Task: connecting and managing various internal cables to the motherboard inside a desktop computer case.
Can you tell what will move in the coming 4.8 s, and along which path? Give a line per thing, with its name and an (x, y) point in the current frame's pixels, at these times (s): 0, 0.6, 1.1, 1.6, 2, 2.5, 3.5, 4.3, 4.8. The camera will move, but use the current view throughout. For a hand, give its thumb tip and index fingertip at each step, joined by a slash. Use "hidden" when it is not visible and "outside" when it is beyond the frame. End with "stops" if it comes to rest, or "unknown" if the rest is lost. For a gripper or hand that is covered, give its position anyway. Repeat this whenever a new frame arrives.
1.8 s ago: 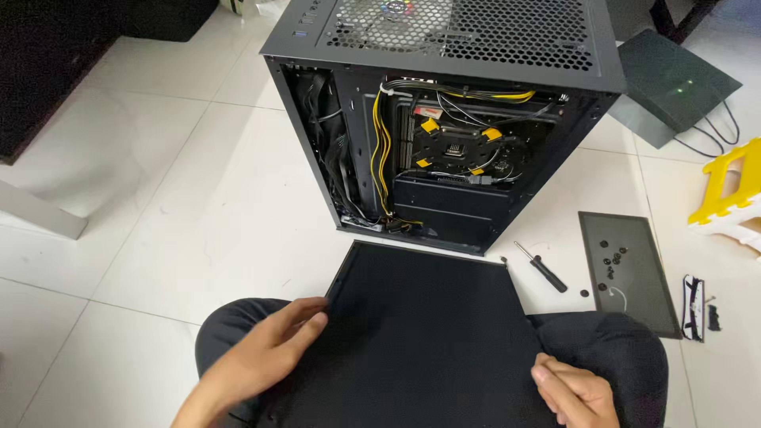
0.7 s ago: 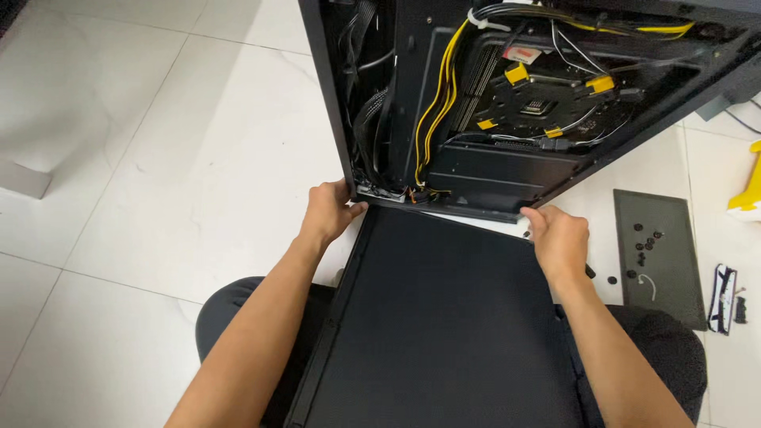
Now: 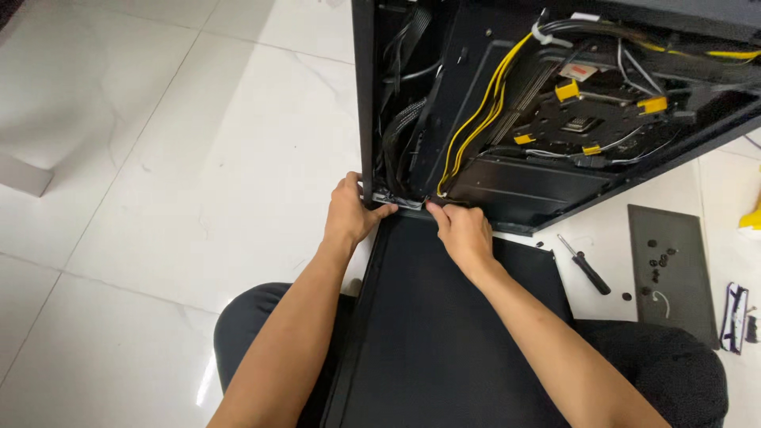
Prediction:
black computer case: (535, 95) (540, 68) (542, 57) stops
thin fan cable with black connector: (590, 160) (590, 160) (600, 166) (609, 166) (591, 164) (584, 163) (604, 161) (661, 160) (665, 167)
left hand: (394, 210)/(363, 183) (398, 226)/(350, 194) (381, 224)/(344, 210) (482, 219)/(471, 217) (592, 174)/(573, 178) (579, 167)/(564, 165) (580, 175)/(557, 177) (670, 82)/(649, 87) (670, 78)/(643, 82)
right hand: (432, 208)/(445, 233) (543, 240)/(534, 234) (611, 177)/(595, 191) (634, 178)/(625, 173) (609, 163)/(599, 164) (606, 165)/(589, 166) (654, 150)/(672, 140) (697, 129)/(717, 147) (715, 129)/(719, 143)

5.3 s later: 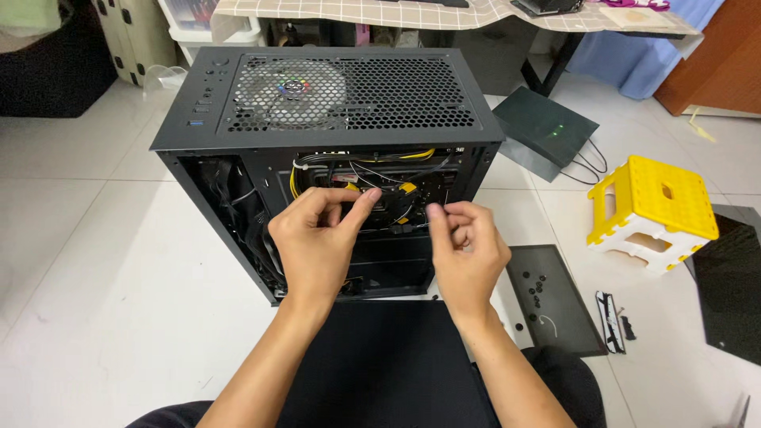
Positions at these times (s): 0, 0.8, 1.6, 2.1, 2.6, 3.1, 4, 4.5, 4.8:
thin fan cable with black connector: (410, 226) (407, 224) (397, 227) (396, 229) (361, 231) (347, 228) (373, 228) (392, 225) (394, 221)
left hand: (374, 193)/(363, 196) (374, 201)/(384, 190) (289, 259)/(288, 253) (229, 253)/(225, 250) (212, 257)/(209, 254) (214, 257)/(211, 253) (214, 256)/(208, 252) (329, 270)/(329, 257) (371, 200)/(365, 187)
right hand: (435, 207)/(449, 210) (427, 191)/(430, 185) (434, 212)/(434, 202) (420, 225)/(423, 218) (371, 194)/(378, 179) (354, 187)/(350, 188) (391, 192)/(408, 188) (414, 203)/(419, 200) (412, 204)/(421, 197)

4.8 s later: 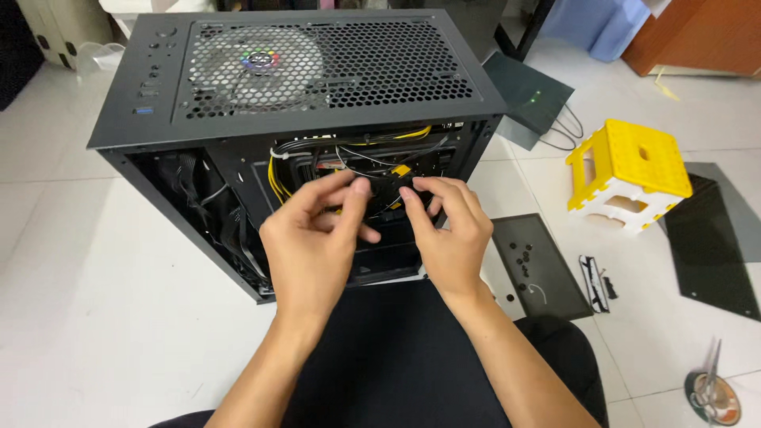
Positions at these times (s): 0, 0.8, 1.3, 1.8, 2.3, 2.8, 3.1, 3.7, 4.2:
thin fan cable with black connector: (390, 209) (401, 196) (395, 186) (404, 191) (403, 190) (394, 195) (389, 220) (382, 223) (391, 226)
left hand: (365, 188)/(356, 174) (373, 185)/(369, 179) (385, 179)/(369, 176) (389, 173)/(370, 178) (389, 180)/(372, 170) (380, 184)/(373, 174) (371, 248)/(364, 228) (345, 243)/(352, 234) (348, 259)/(356, 244)
right hand: (406, 187)/(416, 180) (420, 179)/(419, 173) (410, 182)/(403, 166) (425, 177)/(423, 166) (416, 173)/(419, 160) (401, 165)/(402, 162) (400, 167)/(400, 169) (399, 162)/(406, 168) (440, 193)/(439, 181)

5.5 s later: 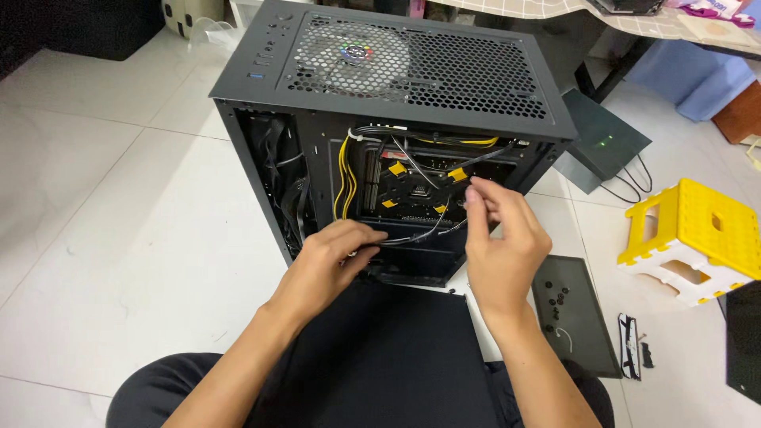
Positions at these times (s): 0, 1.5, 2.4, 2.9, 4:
thin fan cable with black connector: (424, 235) (442, 219) (448, 219) (440, 223) (448, 217)
left hand: (378, 251)/(386, 243) (362, 223)/(361, 219) (366, 219)/(374, 208) (357, 226)/(355, 221) (364, 220)/(378, 211)
right hand: (480, 192)/(472, 179) (503, 235)/(507, 233) (511, 236)/(514, 232) (517, 233)/(519, 229) (513, 230)/(513, 224)

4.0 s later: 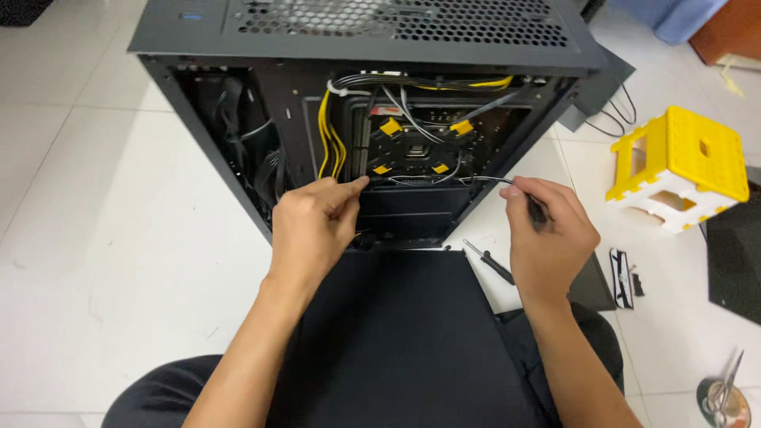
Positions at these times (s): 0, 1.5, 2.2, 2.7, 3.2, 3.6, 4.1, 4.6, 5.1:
thin fan cable with black connector: (446, 180) (446, 186) (450, 191) (458, 183) (448, 178) (455, 175) (461, 177) (454, 179) (455, 180)
left hand: (350, 193)/(364, 181) (448, 227)/(435, 184) (448, 231)/(434, 183) (424, 235)/(429, 183) (411, 229)/(421, 183) (405, 232)/(415, 185) (409, 231)/(420, 181) (419, 235)/(425, 181) (421, 236)/(428, 183)
right hand: (518, 186)/(520, 179) (478, 185)/(477, 181) (483, 198)/(491, 180) (514, 186)/(508, 182) (487, 163)/(466, 168) (490, 152)/(478, 156) (494, 136)/(496, 137) (494, 138)/(515, 135) (510, 132)/(515, 132)

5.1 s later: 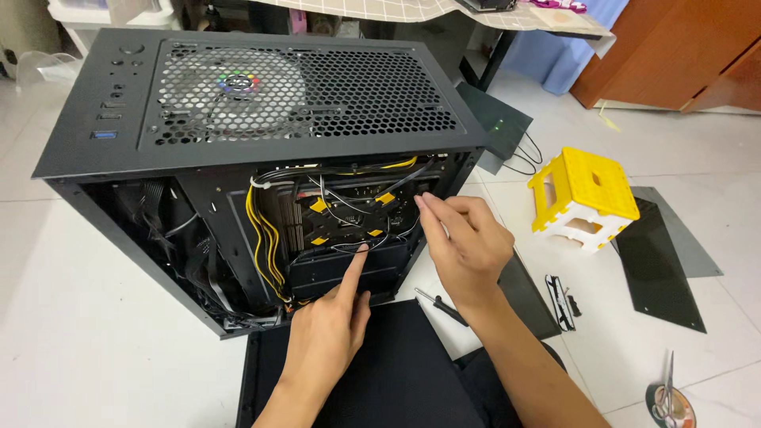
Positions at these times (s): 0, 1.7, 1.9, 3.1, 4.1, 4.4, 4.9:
thin fan cable with black connector: (390, 238) hidden (350, 239) (410, 219) (368, 228) (362, 229) (360, 221)
small black tape strip: (573, 306) (578, 305) (577, 308) (553, 236) (408, 160) (371, 164) (417, 160)
right hand: (424, 197)/(427, 198) (575, 299)/(586, 301) (572, 303)/(580, 317) (528, 239)/(535, 230) (433, 162)/(419, 163) (421, 168)/(395, 168) (459, 174)/(437, 166)

